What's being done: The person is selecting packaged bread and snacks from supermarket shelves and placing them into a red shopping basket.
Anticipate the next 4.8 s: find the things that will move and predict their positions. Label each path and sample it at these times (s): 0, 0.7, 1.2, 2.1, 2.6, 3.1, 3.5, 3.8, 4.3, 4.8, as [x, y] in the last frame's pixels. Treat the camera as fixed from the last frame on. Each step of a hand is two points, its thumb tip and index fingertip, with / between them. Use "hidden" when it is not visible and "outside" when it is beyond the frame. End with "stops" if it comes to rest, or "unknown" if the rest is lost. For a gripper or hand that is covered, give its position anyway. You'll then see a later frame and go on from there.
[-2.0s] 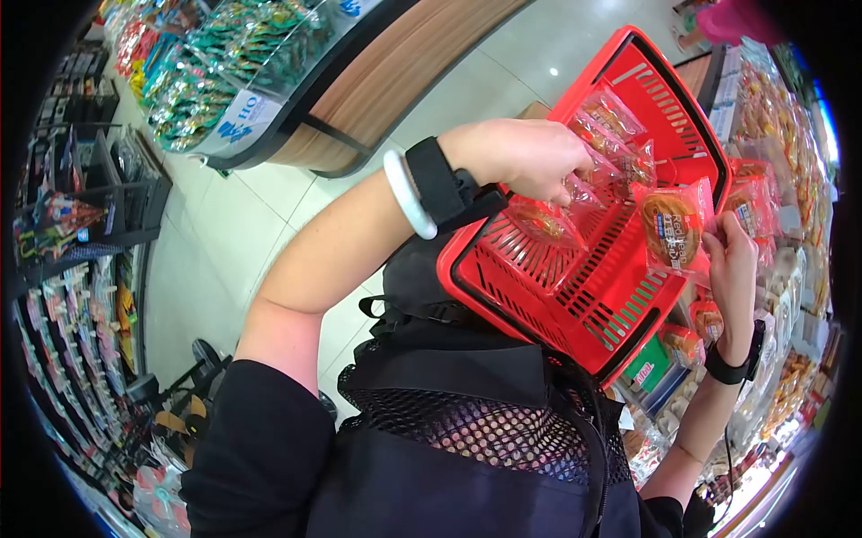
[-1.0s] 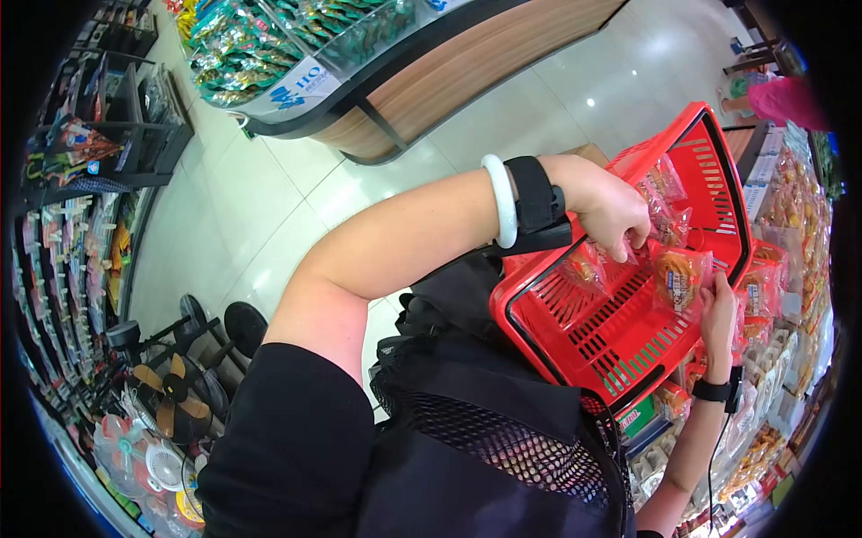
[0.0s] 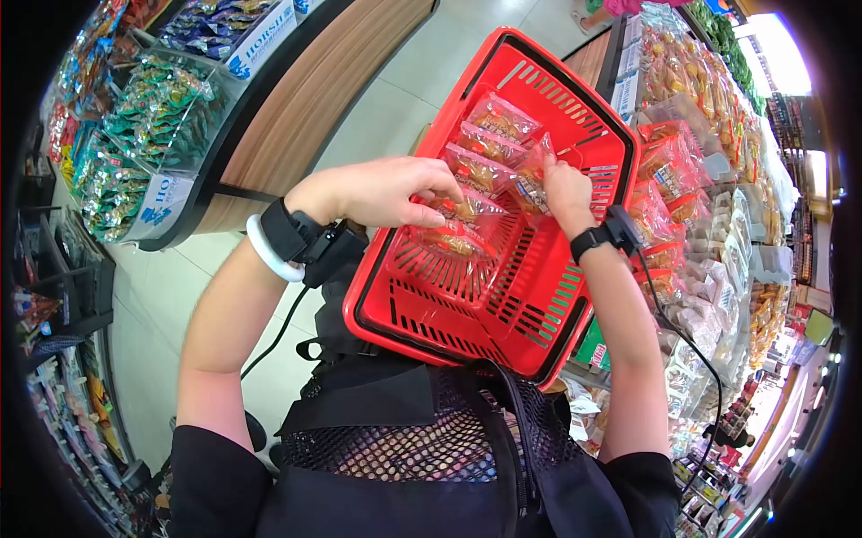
pink red bean bread packet: [630, 318] [630, 318] [642, 324] [545, 235] [522, 227] [567, 252] stops
pink red bean bread packet: [660, 286] [660, 286] [660, 286] [660, 286] [660, 286] [660, 286] [662, 288] [686, 304] [686, 304] [662, 292]
left hand: [436, 221]/[454, 202] [476, 266]/[498, 238] [498, 313]/[518, 287] [461, 243]/[460, 229] [470, 283]/[469, 273] [435, 304]/[446, 291] [469, 283]/[462, 277] [472, 265]/[461, 251] [444, 307]/[474, 298] [447, 305]/[456, 296]
right hand: [551, 171]/[553, 167] [657, 323]/[666, 311] [660, 335]/[665, 333] [565, 225]/[566, 226] [533, 222]/[531, 222] [643, 240]/[648, 232] [669, 285]/[676, 273] [657, 270]/[666, 257] [667, 257]/[673, 250] [674, 293]/[677, 278]

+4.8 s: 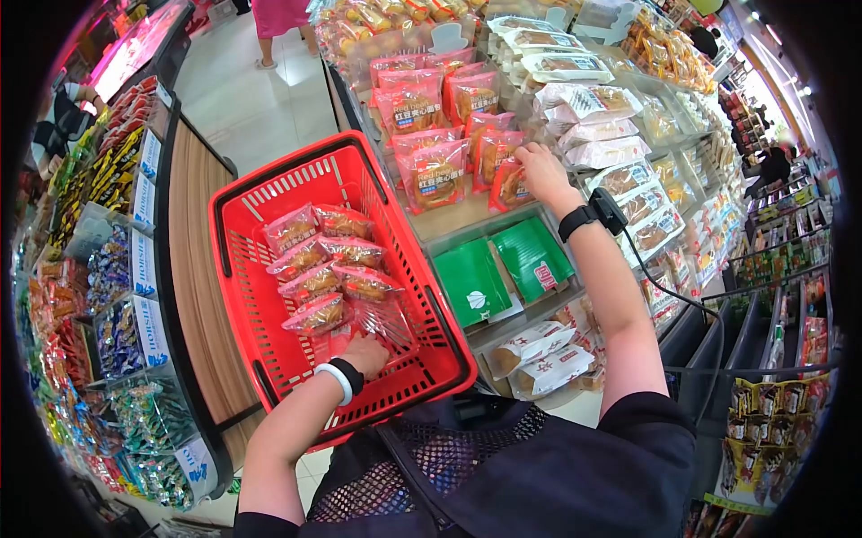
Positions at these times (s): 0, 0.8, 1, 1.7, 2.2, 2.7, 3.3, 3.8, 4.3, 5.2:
pink red bean bread packet: [513, 183] [508, 184] [509, 184] [509, 184] [450, 204] [435, 205] [450, 196] stops
pink red bean bread packet: [338, 344] [339, 342] [341, 340] [350, 354] [352, 352] [351, 350] [357, 352] [434, 294] [523, 245] [504, 179]
left hand: [377, 378]/[380, 364] [364, 357]/[370, 347] [373, 366]/[388, 354] [356, 351]/[359, 347] [355, 332]/[354, 327] [347, 332]/[350, 329] [346, 305]/[344, 309] [404, 299]/[394, 291] [407, 265]/[408, 240] [308, 299]/[304, 272]
right hand: [528, 167]/[517, 154] [523, 167]/[519, 161] [526, 169]/[523, 163] [529, 163]/[525, 160] [470, 173]/[463, 168] [436, 202]/[426, 183] [390, 364]/[360, 300] [454, 330]/[454, 263] [556, 222]/[559, 211] [525, 172]/[528, 157]

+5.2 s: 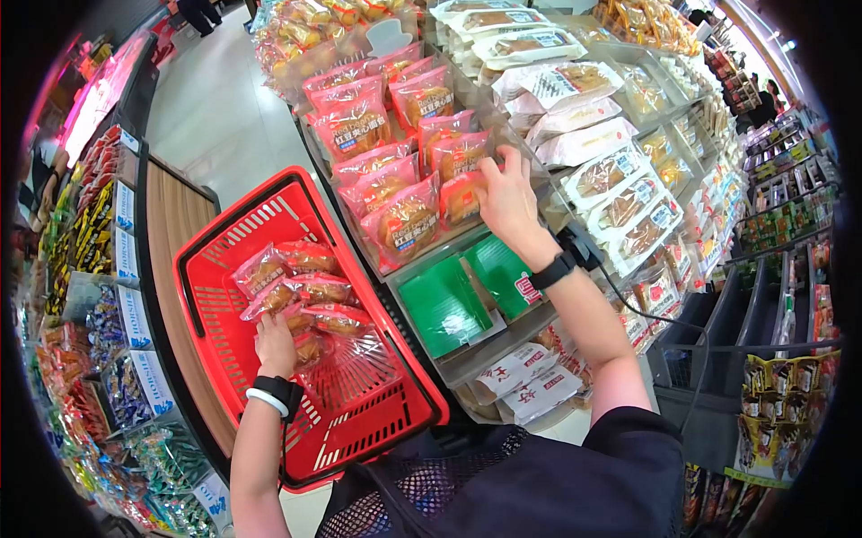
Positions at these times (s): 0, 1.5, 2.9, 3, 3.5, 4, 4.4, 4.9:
pink red bean bread packet: [339, 319] [339, 319] [339, 319] [339, 319] [339, 319] [350, 331] [348, 338] [344, 371]
pink red bean bread packet: [304, 348] [374, 396] [437, 297] [430, 294] [427, 287] [429, 289] [498, 249] [503, 236]
left hand: [284, 341]/[276, 315] [346, 417]/[322, 389] [320, 412]/[313, 394] [321, 412]/[314, 393] [313, 348]/[308, 332] [328, 326]/[327, 319] [318, 337]/[325, 328] [297, 374]/[297, 370]
right hand: [485, 185]/[486, 168] [377, 421]/[377, 366] [448, 284]/[454, 278] [441, 278]/[446, 273] [441, 271]/[439, 260] [444, 275]/[444, 271] [515, 229]/[511, 228] [402, 359]/[393, 327]

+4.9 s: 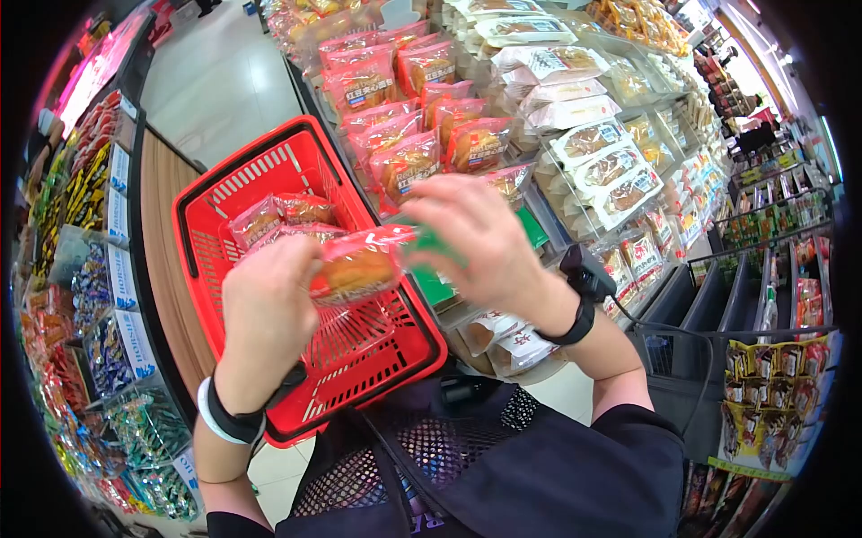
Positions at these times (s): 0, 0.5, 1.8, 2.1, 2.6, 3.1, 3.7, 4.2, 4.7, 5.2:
pink red bean bread packet: [360, 265] [476, 243] [500, 224] [514, 218] stops
pink red bean bread packet: hidden hidden [304, 269] [307, 290] [300, 319] [302, 299] [368, 332] [504, 242] [514, 261] [510, 260]
left hand: [311, 266]/[314, 259] [320, 251]/[317, 230] [291, 275]/[286, 259] [265, 284]/[262, 280] [248, 296]/[259, 288] [325, 335]/[304, 290] [365, 357]/[347, 302] [354, 352]/[335, 301] [348, 353]/[335, 313] [329, 351]/[320, 320]
right hand: [418, 251]/[416, 209] [507, 219]/[511, 215] [506, 205]/[506, 195] [363, 301]/[359, 227] [353, 307]/[346, 272] [368, 315]/[367, 264] [388, 316]/[383, 289] [536, 222]/[538, 205] [525, 244]/[520, 239] [533, 245]/[524, 229]

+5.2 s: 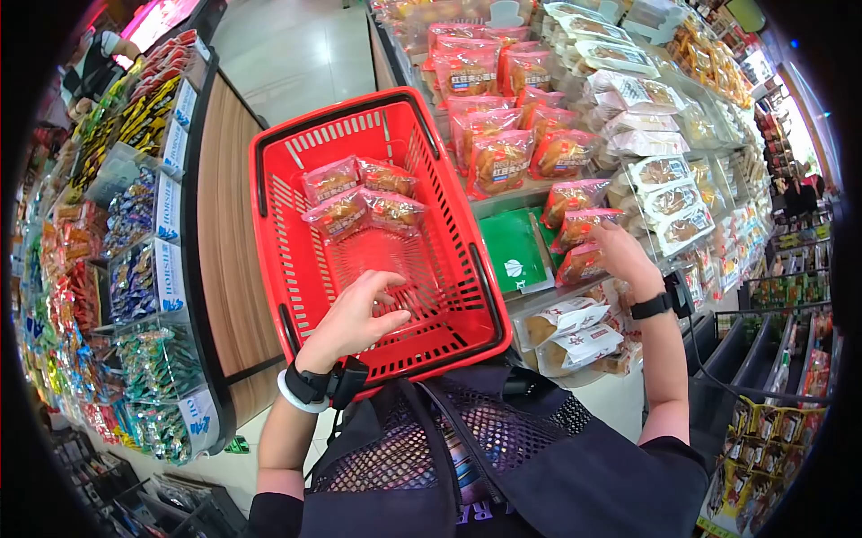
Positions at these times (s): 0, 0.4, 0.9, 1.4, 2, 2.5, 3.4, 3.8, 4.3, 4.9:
pink red bean bread packet: [395, 211] [395, 211] [395, 211] [393, 216] [377, 217] [384, 291] [417, 278] [434, 269] [551, 212] [536, 221]
pink red bean bread packet: [580, 264] [606, 254] stops
pink red bean bread packet: [385, 176] [385, 176] [385, 176] [374, 175] [365, 177] [361, 224] hidden hidden [417, 259] [417, 259]
left hand: [406, 314]/[401, 282] [405, 318]/[401, 287] [374, 334]/[364, 302] [354, 338]/[346, 312] [353, 339]/[348, 314] [369, 316]/[357, 264] [366, 315]/[348, 270] [366, 291]/[365, 277] [367, 294]/[361, 267] [370, 299]/[369, 280]
right hand: [601, 255]/[595, 239] [514, 253]/[515, 235] [385, 200]/[390, 188] [387, 195]/[388, 186] [370, 205]/[374, 207] [390, 264]/[396, 252] [426, 247]/[437, 243] [449, 218]/[453, 238] [573, 171]/[584, 185] [546, 208]/[551, 209]

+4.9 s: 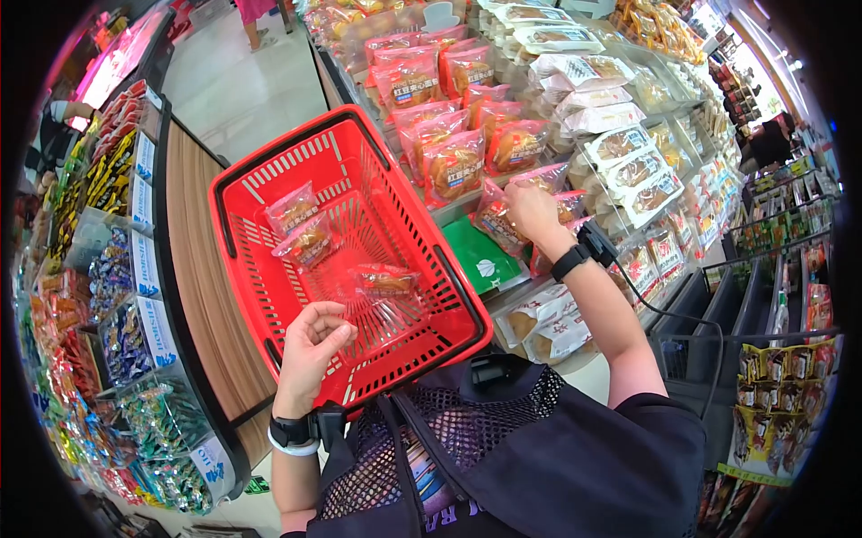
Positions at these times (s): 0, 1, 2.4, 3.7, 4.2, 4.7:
pink red bean bread packet: [500, 218] [485, 219] hidden [477, 211] stops
pink red bean bread packet: [384, 281] [392, 282] [514, 217] [475, 239] [475, 241] [484, 232]
left hand: [346, 327]/[341, 308] [366, 285]/[370, 271] [492, 199]/[500, 193] [394, 239]/[393, 217] [319, 230]/[309, 209] [308, 254]/[288, 226]
right hand: [507, 204]/[512, 203] [499, 217]/[503, 200] [503, 243]/[508, 186] [476, 239]/[496, 207] [475, 246]/[497, 192] [485, 248]/[506, 186]

